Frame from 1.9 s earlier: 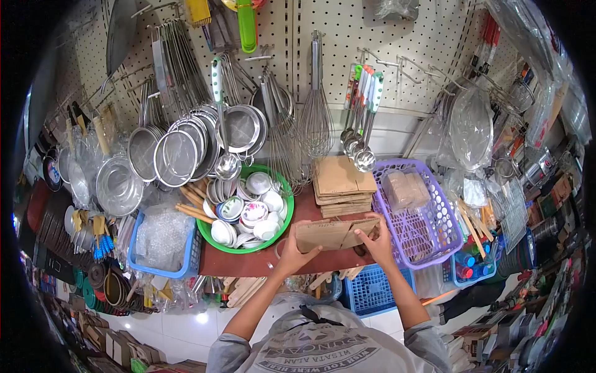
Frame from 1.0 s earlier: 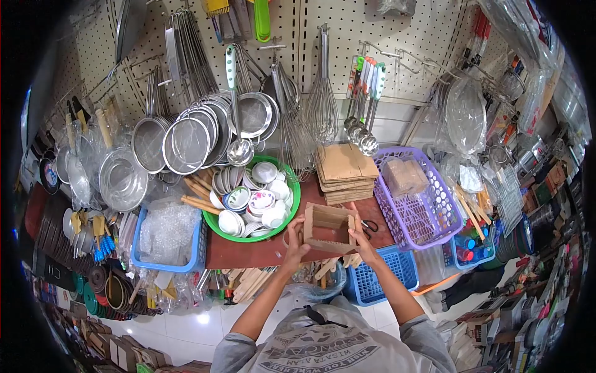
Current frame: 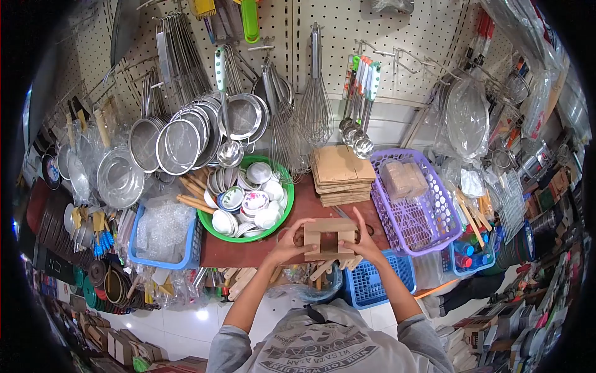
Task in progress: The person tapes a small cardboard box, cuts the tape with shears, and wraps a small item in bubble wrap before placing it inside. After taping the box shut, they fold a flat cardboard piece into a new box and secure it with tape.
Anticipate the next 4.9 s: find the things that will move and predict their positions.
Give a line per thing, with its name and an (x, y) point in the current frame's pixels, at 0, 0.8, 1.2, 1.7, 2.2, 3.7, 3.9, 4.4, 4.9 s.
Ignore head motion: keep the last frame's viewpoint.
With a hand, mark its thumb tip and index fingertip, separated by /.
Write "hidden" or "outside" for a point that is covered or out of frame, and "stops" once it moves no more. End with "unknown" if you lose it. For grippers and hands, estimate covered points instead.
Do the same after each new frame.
small brown cardboard box: (330, 239) (331, 228) (328, 225) (324, 220) stops
roll of clear tape: (282, 236) (282, 236) (282, 236) (282, 236) (282, 236) (303, 223) (299, 222) (290, 219) (288, 216)
left hand: (316, 249)/(314, 220) (322, 241)/(319, 219) (314, 239)/(316, 216) (304, 243)/(300, 224) (281, 262)/(282, 250) (302, 227)/(296, 210) (295, 220)/(294, 209) (284, 219)/(285, 210) (279, 219)/(284, 205)
right hand: (339, 244)/(355, 209) (343, 236)/(342, 212) (341, 229)/(339, 212) (357, 232)/(338, 211) (301, 256)/(292, 252) (311, 232)/(308, 237) (308, 231)/(305, 238) (293, 232)/(298, 239) (292, 225)/(299, 233)

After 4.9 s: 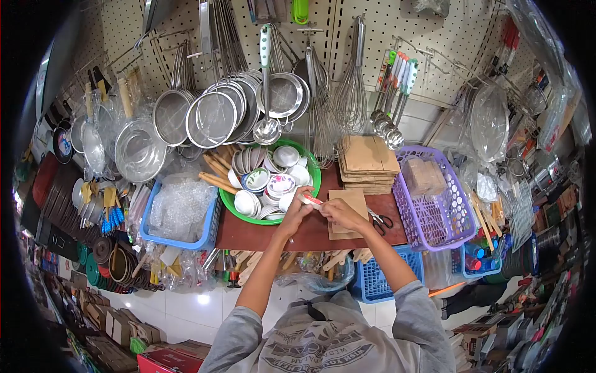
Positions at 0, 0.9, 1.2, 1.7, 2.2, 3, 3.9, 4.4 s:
left hand: (309, 202)/(313, 189) (303, 197)/(309, 186) (306, 198)/(308, 186) (309, 198)/(312, 189) (302, 194)/(305, 184) (303, 196)/(306, 184) (303, 193)/(302, 183) (307, 195)/(301, 182)

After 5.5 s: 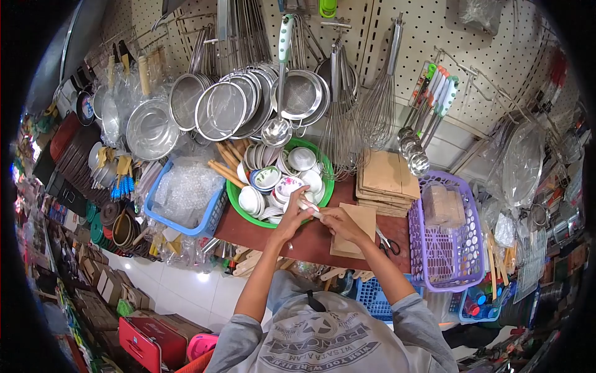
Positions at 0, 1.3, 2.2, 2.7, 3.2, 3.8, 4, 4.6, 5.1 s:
left hand: (310, 205)/(307, 186) (309, 202)/(312, 191) (308, 204)/(312, 192) (311, 205)/(309, 190) (308, 201)/(309, 193) (309, 203)/(312, 197) (316, 210)/(314, 197) (312, 204)/(310, 202) (312, 204)/(311, 202)

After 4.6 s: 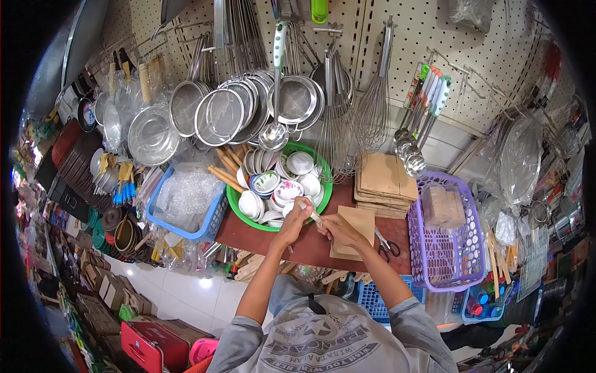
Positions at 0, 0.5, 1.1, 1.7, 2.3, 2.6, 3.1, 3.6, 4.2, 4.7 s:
roll of clear tape: (314, 214) (314, 215) (314, 216) (314, 215) (316, 218) (324, 234) (333, 262) (344, 277) (351, 272) (350, 271)
left hand: (310, 207)/(308, 205) (310, 206)/(309, 205) (306, 202)/(310, 207) (313, 206)/(311, 207) (308, 204)/(315, 217) (319, 219)/(317, 211) (334, 279)/(339, 274) (345, 285)/(352, 281) (355, 272)/(357, 272) (355, 270)/(346, 259)
right hand: (321, 222)/(325, 232) (319, 218)/(325, 231) (324, 223)/(322, 214) (328, 226)/(329, 221) (330, 226)/(332, 223) (339, 235)/(343, 230) (344, 259)/(349, 253) (351, 267)/(354, 261) (357, 258)/(359, 252) (355, 252)/(356, 249)

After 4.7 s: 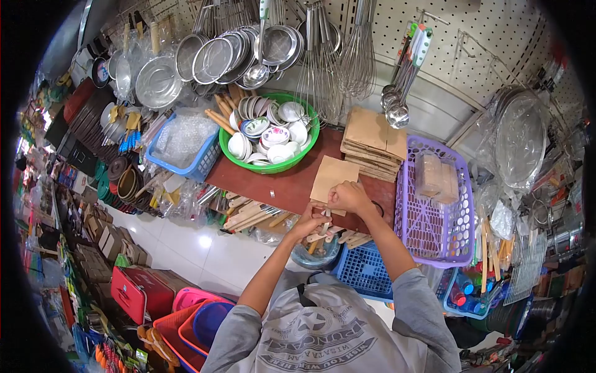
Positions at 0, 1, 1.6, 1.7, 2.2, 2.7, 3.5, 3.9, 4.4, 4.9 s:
roll of clear tape: (325, 221) (324, 222) (324, 222) (323, 222) (323, 222) (323, 225) (319, 230) (320, 230) (317, 232) (315, 230)
black-handled shears: (378, 209) (378, 209) (378, 209) (378, 209) (378, 209) (378, 209) (378, 209) (378, 209) (366, 207) (362, 220)
right hand: (333, 202)/(334, 199) (331, 204)/(335, 200) (337, 198)/(336, 193) (337, 203)/(335, 196) (338, 209)/(330, 202) (337, 211)/(330, 203) (338, 210)/(331, 203) (368, 206)/(372, 195) (360, 220)/(369, 211) (359, 223)/(362, 220)

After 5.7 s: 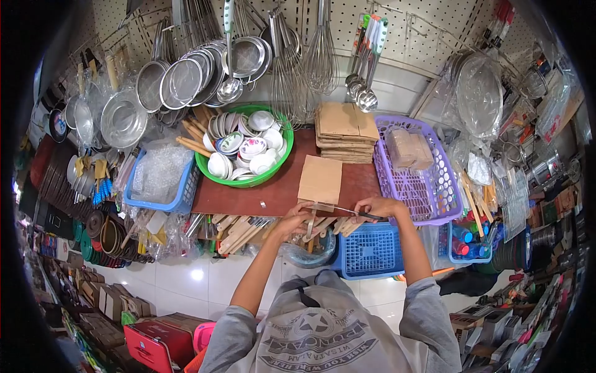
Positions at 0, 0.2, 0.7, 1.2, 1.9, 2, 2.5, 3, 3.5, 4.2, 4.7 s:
small brown cardboard box: (320, 182) (320, 182) (320, 182) (320, 182) (320, 182) (320, 182) (320, 182) (321, 181) (327, 186) (309, 202) (310, 212)
roll of clear tape: (310, 225) (310, 225) (310, 226) (310, 227) (280, 195) (279, 194) (279, 189) stops
black-handled shears: (354, 213) (353, 213) (345, 212) (346, 212) (365, 198) (360, 193) (347, 186) (342, 180) stops
left hand: (313, 215)/(312, 204) (313, 216)/(312, 204) (312, 216)/(310, 205) (313, 216)/(310, 205) (287, 200)/(285, 192) (289, 200)/(286, 192) (297, 197)/(296, 175) (303, 192)/(308, 165) (304, 195)/(304, 187) (291, 209)/(281, 186) (293, 220)/(281, 194)
right hand: (352, 223)/(359, 219) (351, 222)/(355, 219) (348, 218)/(346, 218) (345, 220)/(348, 218) (352, 198)/(363, 204) (349, 201)/(365, 203) (345, 199)/(355, 189) (338, 198)/(339, 167) (342, 192)/(347, 168) (334, 211)/(329, 188) (324, 216)/(328, 197)

